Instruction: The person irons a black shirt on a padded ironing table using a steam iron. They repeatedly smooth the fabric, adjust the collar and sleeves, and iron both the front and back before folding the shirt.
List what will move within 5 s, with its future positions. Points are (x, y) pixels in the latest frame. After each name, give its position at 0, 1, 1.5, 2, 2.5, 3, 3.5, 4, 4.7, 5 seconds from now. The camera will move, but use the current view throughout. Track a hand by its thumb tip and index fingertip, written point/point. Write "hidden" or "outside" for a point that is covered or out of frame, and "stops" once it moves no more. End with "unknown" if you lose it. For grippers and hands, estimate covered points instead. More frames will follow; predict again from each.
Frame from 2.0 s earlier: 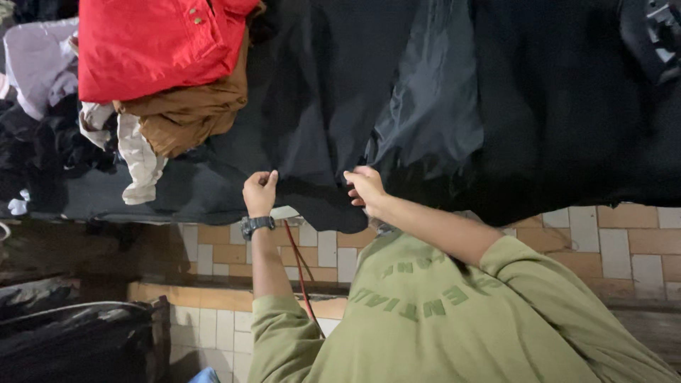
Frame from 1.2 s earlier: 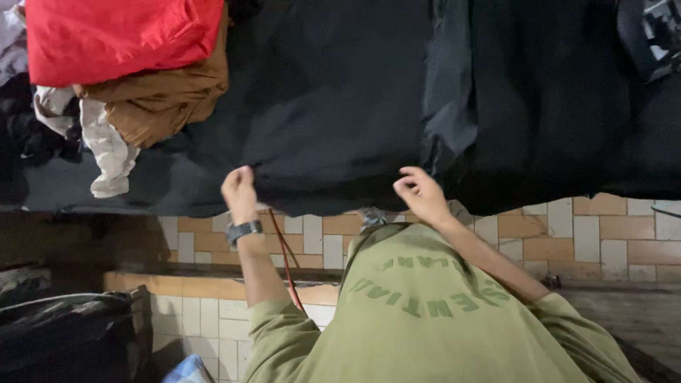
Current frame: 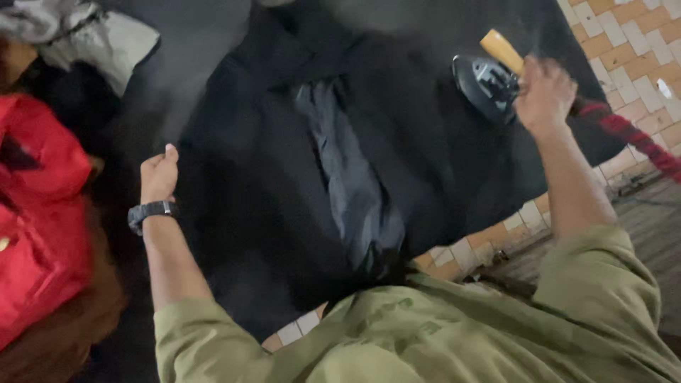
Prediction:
black shirt with grey lining: (335, 170) (327, 159) (327, 159) (322, 129) (322, 151) (317, 148) (321, 147) (318, 143) (319, 148) (314, 147)
left hand: (171, 145)/(179, 159) (148, 98)/(143, 104) (161, 90)/(160, 107) (170, 60)/(160, 68) (194, 59)/(183, 84) (203, 44)/(191, 59) (206, 56)/(202, 51) (253, 48)/(253, 32) (219, 26)/(216, 48) (231, 37)/(228, 39)
right hand: (524, 87)/(534, 60) (425, 36)/(427, 35) (381, 28)/(384, 32) (399, 7)/(405, 9) (358, 26)/(382, 34) (338, 24)/(359, 18) (337, 24)/(358, 15) (285, 23)/(285, 12) (303, 0)/(311, 11) outside/(289, 4)

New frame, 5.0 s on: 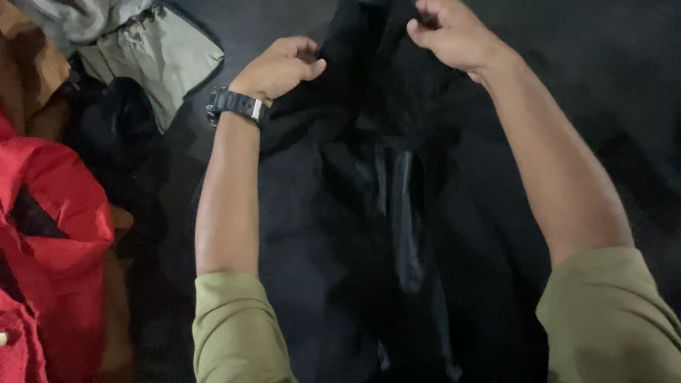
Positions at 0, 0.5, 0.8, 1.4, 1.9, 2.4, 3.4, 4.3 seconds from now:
black shirt with grey lining: (388, 223) (396, 225) (393, 219) (397, 215) (392, 214) (392, 222) (378, 242) (385, 266)
left hand: (321, 60)/(317, 55) (337, 34)/(333, 33) (340, 38)/(332, 28) (348, 19)/(337, 10) (277, 63)/(269, 86) (321, 140)/(306, 138) (462, 345)/(449, 342) (375, 345)/(370, 350)
right hand: (408, 23)/(412, 27) (416, 12)/(417, 22) (395, 21)/(407, 22) (413, 10)/(415, 11) (498, 45)/(503, 58) (535, 112)/(551, 111) (589, 301)/(580, 296) (561, 313)/(552, 310)

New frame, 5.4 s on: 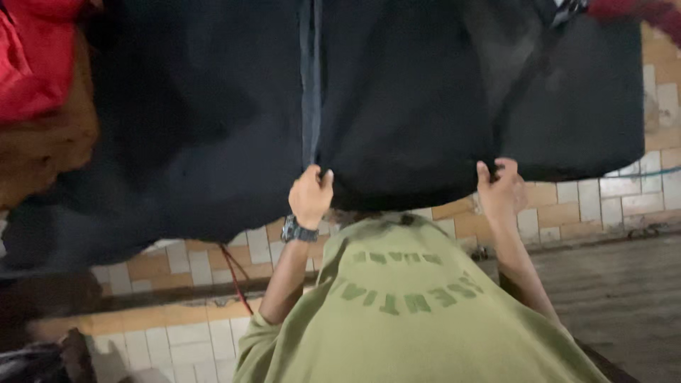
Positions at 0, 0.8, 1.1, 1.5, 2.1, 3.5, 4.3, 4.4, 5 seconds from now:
black shirt with grey lining: (309, 80) (316, 55) (314, 58) (310, 63) (314, 60) (321, 69) stops
steam iron with wooden handle: (564, 9) (564, 9) (564, 9) (564, 9) outside (445, 63) outside outside outside
left hand: (330, 170)/(320, 170) (337, 59)/(326, 58) (336, 66)/(325, 64) (331, 66)/(319, 45) (334, 67)/(311, 44) (331, 68)/(321, 46) (338, 51)/(328, 39) (338, 48)/(330, 28) outside
right hand: (481, 166)/(498, 165) outside outside outside outside (466, 71)/(479, 40) outside outside outside

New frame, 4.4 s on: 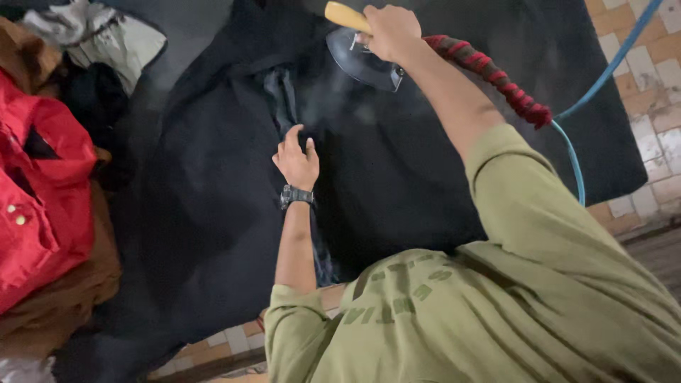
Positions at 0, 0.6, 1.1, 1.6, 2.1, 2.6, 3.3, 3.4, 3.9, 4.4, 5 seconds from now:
black shirt with grey lining: (306, 147) (306, 147) (306, 147) (311, 155) (330, 163) (326, 161) stops
steam iron with wooden handle: (365, 53) (347, 44) (345, 41) (347, 36) (347, 35) outside (255, 18) (262, 16) outside (478, 35) (486, 25)
left hand: (311, 140)/(300, 127) (397, 73)/(388, 67) (396, 83)/(394, 73) outside outside outside outside outside (306, 204)/(291, 195) (261, 173)/(244, 165) (228, 50)/(227, 51)
right hand: (356, 38)/(372, 20) (355, 38)/(367, 20) (354, 40)/(369, 26) (353, 45)/(371, 27) (366, 39)/(389, 34) outside (274, 14)/outside (274, 17)/outside outside (481, 12)/outside outside/(330, 4)

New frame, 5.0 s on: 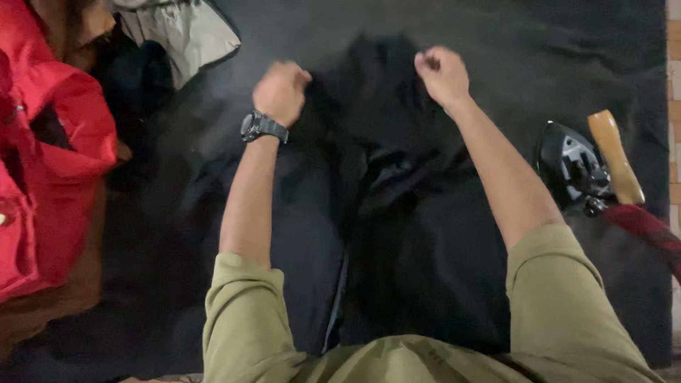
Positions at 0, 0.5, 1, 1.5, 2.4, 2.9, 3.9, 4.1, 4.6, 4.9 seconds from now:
black shirt with grey lining: (351, 213) (347, 206) (349, 211) (347, 201) (350, 196) (353, 198) (361, 215) (362, 211) (361, 207) (337, 217)
steam iron with wooden handle: (583, 168) (583, 168) (583, 168) (583, 168) (584, 169) (577, 165) (556, 147) (463, 96) (398, 71) (424, 76)
left hand: (304, 78)/(301, 77) (306, 62)/(297, 69) (318, 61)/(311, 62) (366, 71)/(357, 51) (330, 127)/(317, 98) (342, 127)/(319, 93) (376, 10)/(372, 6) (330, 31)/(313, 34) (337, 15)/(324, 21) (247, 145)/(225, 122)
right hand: (415, 58)/(423, 71) (384, 54)/(393, 60) (456, 111)/(457, 113) (445, 113)/(456, 117) (605, 177)/(632, 176) (601, 159)/(629, 162) (573, 136)/(604, 136) (476, 80)/(506, 65) (406, 58)/(427, 28) (445, 67)/(476, 44)

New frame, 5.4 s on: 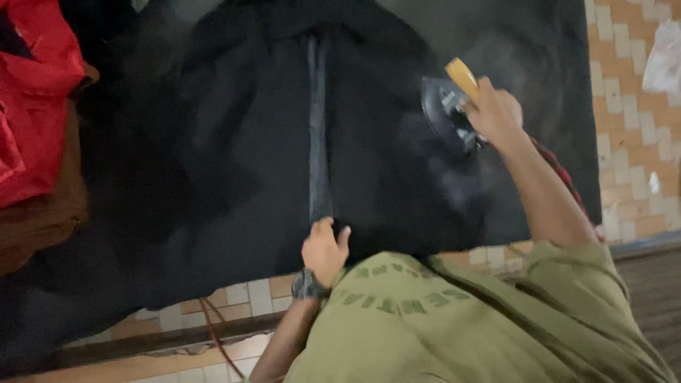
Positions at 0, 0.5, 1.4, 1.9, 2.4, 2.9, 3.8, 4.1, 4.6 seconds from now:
black shirt with grey lining: (319, 128) (313, 139) (305, 143) (306, 153) (272, 157) (272, 157) (283, 143) (270, 141) (275, 156)
steam iron with wooden handle: (455, 109) (426, 170) (354, 188) (367, 87) (346, 96) (278, 137) (264, 72) (258, 77) (185, 60)
left hand: (348, 227)/(331, 218) (323, 227)/(314, 231) (296, 234)/(294, 237) (282, 216)/(277, 218) (287, 181)/(281, 165) (161, 178)/(156, 173) (158, 206)/(164, 215) (140, 206)/(144, 212) (143, 219)/(147, 221)
right hand: (463, 102)/(480, 90) (444, 173)/(438, 155) (353, 174)/(343, 166) (363, 79)/(364, 49) (352, 78)/(370, 64) (285, 130)/(298, 119) (273, 57)/(286, 42) (268, 59)/(280, 45) (189, 51)/(193, 33)

